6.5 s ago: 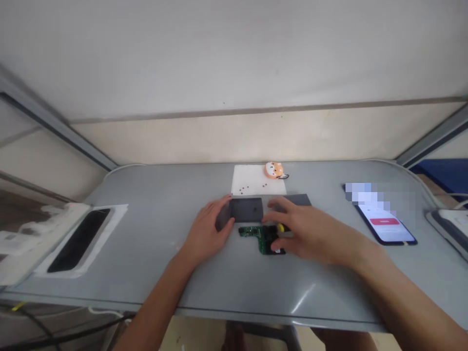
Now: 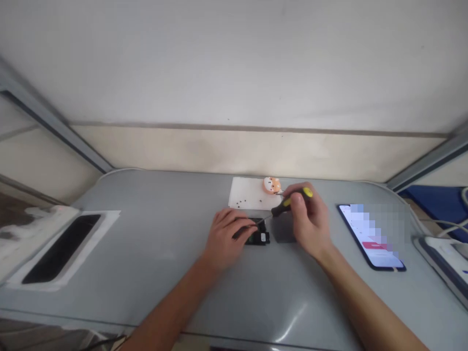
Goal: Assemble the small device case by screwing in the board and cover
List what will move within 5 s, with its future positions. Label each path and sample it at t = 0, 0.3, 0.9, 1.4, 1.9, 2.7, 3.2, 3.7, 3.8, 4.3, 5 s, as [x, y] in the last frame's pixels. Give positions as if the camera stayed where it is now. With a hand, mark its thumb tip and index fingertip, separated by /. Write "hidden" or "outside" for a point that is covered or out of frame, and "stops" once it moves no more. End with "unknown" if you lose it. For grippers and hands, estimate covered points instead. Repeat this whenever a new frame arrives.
black and yellow screwdriver: [283, 207] [279, 206] [276, 209] [279, 209] [274, 204] [277, 199] [276, 204] [272, 204] [279, 206] [283, 205] [276, 203]
left hand: [257, 227]/[254, 226] [261, 245]/[256, 216] [258, 243]/[258, 224] [256, 241]/[257, 232] stops
right hand: [292, 192]/[286, 198] [277, 194]/[278, 199] [277, 198]/[277, 204] [262, 198]/[277, 206] [282, 185]/[278, 194] [290, 178]/[274, 185] [284, 183]/[280, 194] [282, 190]/[276, 195] [276, 192]/[283, 198] [283, 186]/[286, 201] [288, 180]/[274, 187]

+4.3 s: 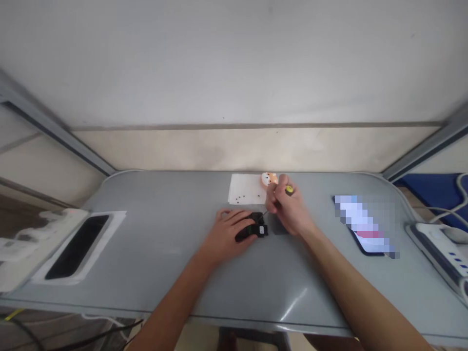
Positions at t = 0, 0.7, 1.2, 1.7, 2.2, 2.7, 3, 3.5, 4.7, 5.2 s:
tiny black screw: [258, 196] [258, 196] [258, 196] [258, 196] [258, 196] [258, 196] [258, 196] [258, 196] [254, 206] [250, 212]
left hand: [255, 234]/[256, 225] [255, 233]/[255, 225] [256, 233]/[256, 225] [256, 233]/[256, 225] [256, 233]/[256, 225] [256, 233]/[256, 225] [256, 233]/[256, 225] [256, 233]/[257, 225] [241, 217]/[242, 213] [240, 218]/[243, 219]
right hand: [277, 182]/[281, 196] [282, 176]/[269, 183] [275, 184]/[274, 193] [280, 180]/[280, 193] [283, 177]/[281, 190] [284, 176]/[275, 186] [283, 178]/[282, 190] [277, 183]/[275, 190] [292, 173]/[281, 186] [288, 173]/[278, 187]

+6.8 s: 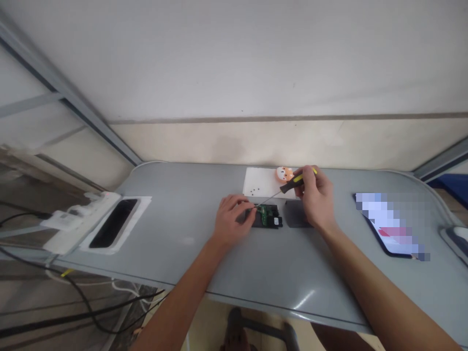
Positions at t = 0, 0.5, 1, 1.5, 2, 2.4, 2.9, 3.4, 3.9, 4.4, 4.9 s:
black and yellow screwdriver: [290, 185] [288, 186] [288, 187] [287, 188] [280, 190] [278, 191] [274, 193] [276, 193] [276, 193] [274, 192] [254, 182]
left hand: [253, 208]/[255, 210] [253, 209]/[254, 211] [253, 208]/[255, 211] [253, 208]/[254, 210] [244, 204]/[249, 202] [245, 206]/[252, 203] [247, 209]/[254, 208] stops
right hand: [305, 165]/[295, 179] [303, 167]/[293, 180] [303, 169]/[293, 179] [301, 169]/[293, 180] [290, 178]/[286, 182] [284, 181]/[282, 184] [278, 185]/[277, 188] [280, 184]/[279, 187] [280, 184]/[280, 187] [276, 185]/[278, 186] [246, 171]/[250, 179]

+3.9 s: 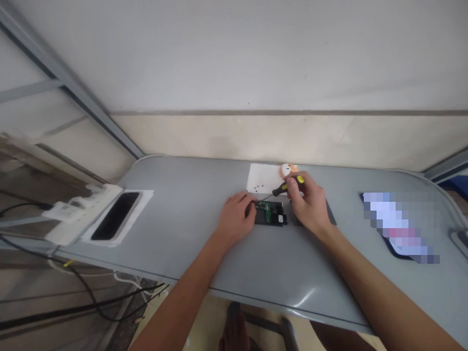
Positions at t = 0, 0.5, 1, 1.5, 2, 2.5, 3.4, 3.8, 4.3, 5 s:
black and yellow screwdriver: [282, 189] [280, 188] [260, 178] [263, 180] [265, 182] [270, 182] [271, 180] stops
right hand: [287, 180]/[286, 183] [283, 182]/[284, 183] [252, 165]/[255, 174] [267, 163]/[260, 165] [269, 162]/[264, 166] [275, 159]/[275, 169] [270, 160]/[272, 168] [273, 158]/[275, 169] [276, 156]/[277, 168] [276, 156]/[275, 168]

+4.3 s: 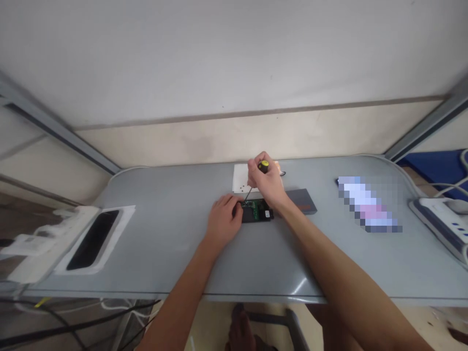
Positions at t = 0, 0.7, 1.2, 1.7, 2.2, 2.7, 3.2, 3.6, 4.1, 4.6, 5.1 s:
green circuit board: [257, 210] [258, 209] [257, 210] [256, 209] [253, 209] [251, 210] [253, 209] [254, 209] [258, 207] [260, 207] [248, 210]
dark gray case cover: [295, 203] [295, 203] [295, 203] [295, 203] [295, 203] [295, 203] [295, 203] [295, 203] [295, 203] [294, 204] [268, 212]
black and yellow screwdriver: [255, 180] [255, 179] [256, 182] [255, 183] [254, 182] [252, 183] [251, 181] [250, 180] [277, 164] [299, 210] [271, 218]
left hand: [238, 205]/[245, 204] [238, 205]/[245, 203] [238, 206]/[245, 204] [236, 205]/[240, 203] [233, 204]/[235, 205] [235, 213]/[235, 214] [238, 221]/[232, 212] [242, 226]/[240, 199] [245, 220]/[248, 197] [244, 220]/[241, 190] [247, 226]/[243, 194]
right hand: [252, 157]/[257, 167] [253, 156]/[255, 168] [253, 157]/[262, 169] [250, 158]/[258, 170] [249, 161]/[258, 172] [249, 159]/[252, 176] [254, 156]/[238, 172] [254, 156]/[248, 172] [287, 133]/[288, 153] [298, 216]/[284, 196] [267, 226]/[260, 204]

